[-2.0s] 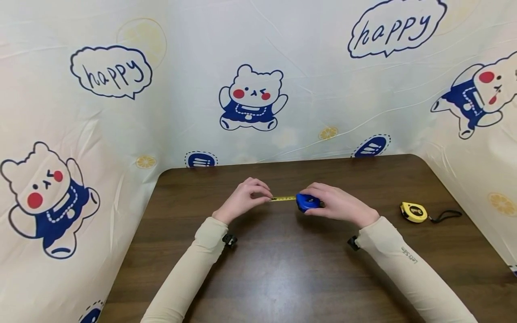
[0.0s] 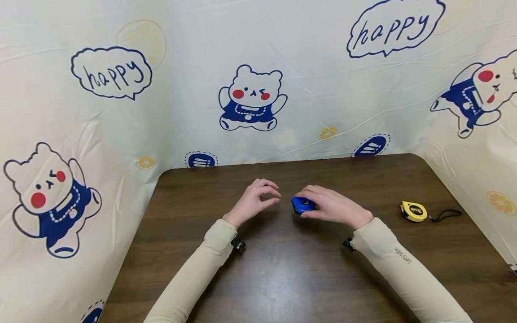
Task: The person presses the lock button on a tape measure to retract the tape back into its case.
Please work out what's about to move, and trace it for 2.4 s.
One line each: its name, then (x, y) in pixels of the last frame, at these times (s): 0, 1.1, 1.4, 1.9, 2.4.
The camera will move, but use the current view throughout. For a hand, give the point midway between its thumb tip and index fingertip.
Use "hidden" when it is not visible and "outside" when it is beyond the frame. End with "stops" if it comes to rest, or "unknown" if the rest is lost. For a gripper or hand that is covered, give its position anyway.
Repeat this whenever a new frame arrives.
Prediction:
blue tape measure: (304, 205) (345, 196) (337, 205) (338, 211) (353, 212)
left hand: (272, 200) (245, 197) (242, 197) (239, 197) (235, 197)
right hand: (291, 208) (332, 197) (325, 206) (326, 210) (341, 212)

